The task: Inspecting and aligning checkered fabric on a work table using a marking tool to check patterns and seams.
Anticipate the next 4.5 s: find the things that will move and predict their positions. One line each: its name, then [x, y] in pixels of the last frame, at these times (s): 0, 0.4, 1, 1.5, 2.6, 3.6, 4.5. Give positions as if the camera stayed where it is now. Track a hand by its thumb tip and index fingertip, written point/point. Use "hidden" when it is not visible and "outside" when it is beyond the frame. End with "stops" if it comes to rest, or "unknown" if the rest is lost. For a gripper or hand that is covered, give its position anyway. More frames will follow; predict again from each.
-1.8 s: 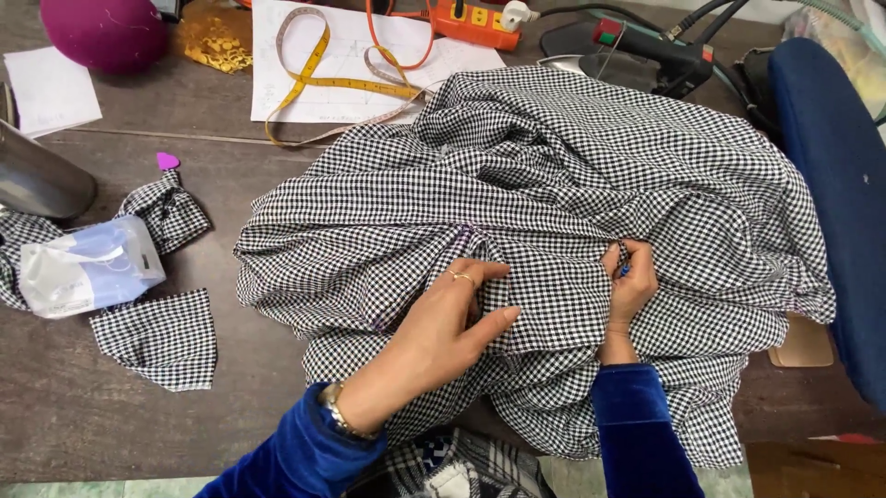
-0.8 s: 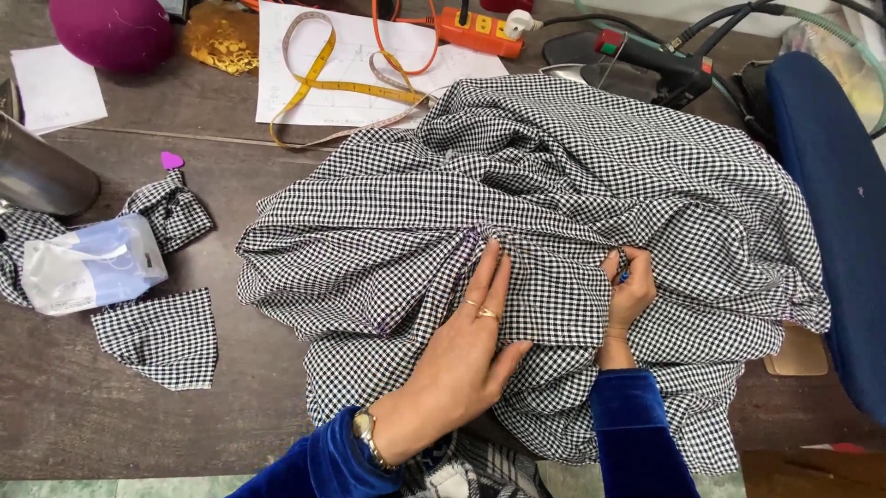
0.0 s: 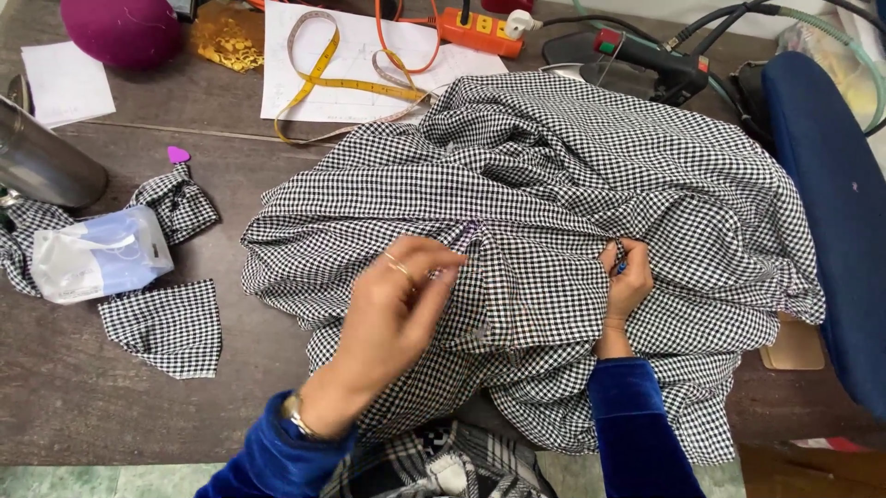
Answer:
large black-and-white checkered garment: [540, 256] [538, 257] [540, 258] [541, 260] [538, 257] [529, 264] [499, 273]
small blue marking tool: [620, 266] [621, 264] [621, 267] [621, 266] [668, 207] [580, 281] [652, 210]
left hand: [453, 280]/[470, 268] [490, 339]/[479, 315] [461, 313]/[460, 312] [365, 290]/[346, 250] [283, 186]/[268, 167] [308, 374]/[282, 344] [306, 458]/[335, 439]
right hand: [621, 242]/[616, 247] [622, 241]/[617, 249] [619, 242]/[617, 249] [619, 241]/[617, 247] [630, 190]/[639, 187] [550, 255]/[543, 278] [628, 172]/[617, 217]

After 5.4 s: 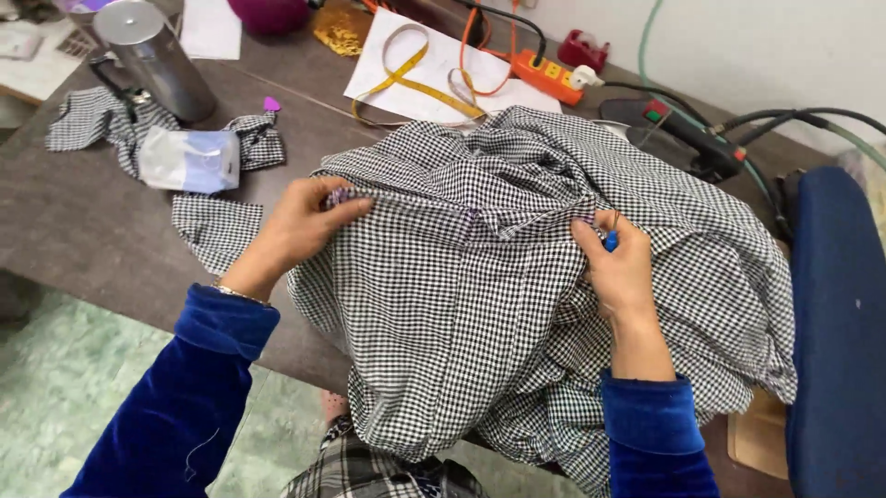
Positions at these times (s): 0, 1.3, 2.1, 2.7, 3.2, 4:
large black-and-white checkered garment: [533, 284] [502, 237] [484, 225] stops
small blue marking tool: [611, 241] [567, 198] [532, 290] [539, 284] [520, 263] [523, 276]
left hand: [375, 208]/[371, 208] [423, 204]/[419, 193] [376, 216]/[372, 213] [378, 224]/[379, 210] [381, 231]/[380, 223] [381, 229]/[381, 221]
right hand: [575, 222]/[585, 228] [531, 183]/[535, 167] [493, 286]/[480, 272] [497, 273]/[486, 274] [488, 258]/[476, 248] [499, 269]/[475, 263]

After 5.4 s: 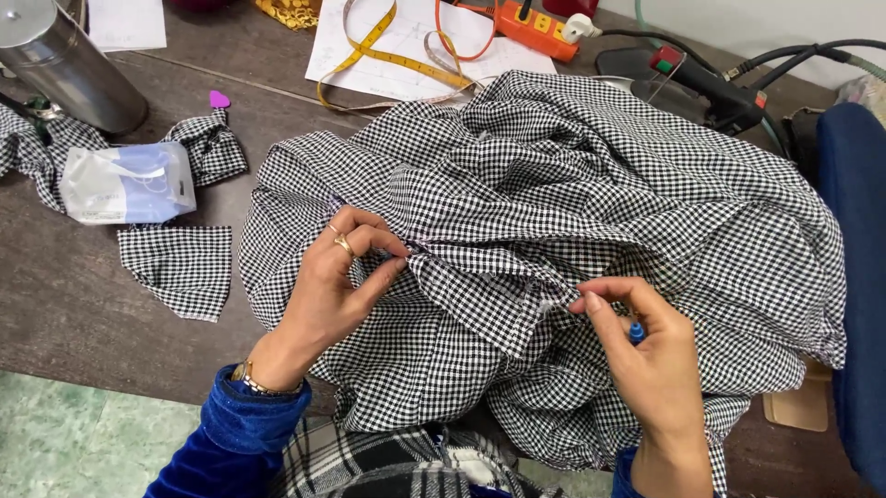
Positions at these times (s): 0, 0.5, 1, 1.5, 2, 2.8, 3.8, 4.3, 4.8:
small blue marking tool: [635, 332] [609, 332] [590, 319] [605, 326] [606, 327] [628, 325] [621, 317] [600, 346] [550, 344]
left hand: [403, 261]/[402, 252] [404, 262]/[403, 254] [404, 265]/[403, 257] [415, 260]/[418, 244] [433, 278]/[457, 255] [424, 269]/[433, 255] [419, 280]/[432, 255] [404, 230]/[418, 226] [394, 221]/[415, 219]
right hand: [589, 300]/[577, 293] [554, 307]/[552, 302] [538, 297]/[550, 278] [554, 309]/[541, 301] [556, 309]/[545, 302] [579, 305]/[570, 301] [563, 302]/[565, 285] [543, 336]/[546, 332] [480, 361]/[523, 279]

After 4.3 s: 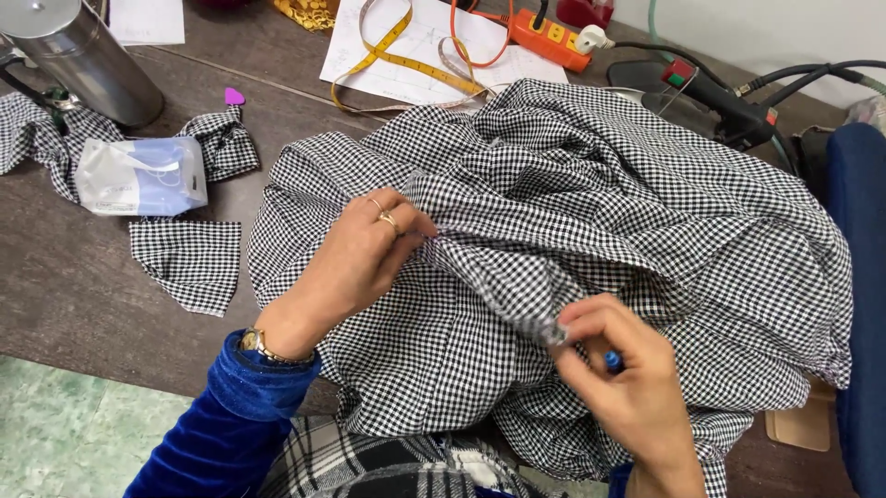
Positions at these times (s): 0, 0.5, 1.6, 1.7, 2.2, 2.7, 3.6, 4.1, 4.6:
small blue marking tool: [612, 361] [561, 357] [515, 390] [511, 394] [522, 390] [523, 397] [522, 395] [524, 396] [610, 368]
left hand: [419, 237]/[432, 233] [409, 227]/[429, 226] [413, 233]/[433, 228] [413, 234]/[430, 222] [418, 252]/[447, 238] [427, 252]/[438, 229] [416, 246]/[433, 236] [417, 247]/[421, 244] [418, 264]/[419, 254]
right hand: [554, 348]/[557, 344] [490, 371]/[536, 291] [501, 393]/[470, 354] [496, 395]/[466, 354] [500, 390]/[471, 354] [494, 396]/[472, 360] [504, 402]/[471, 358] [504, 398]/[474, 360] [563, 361]/[560, 337]

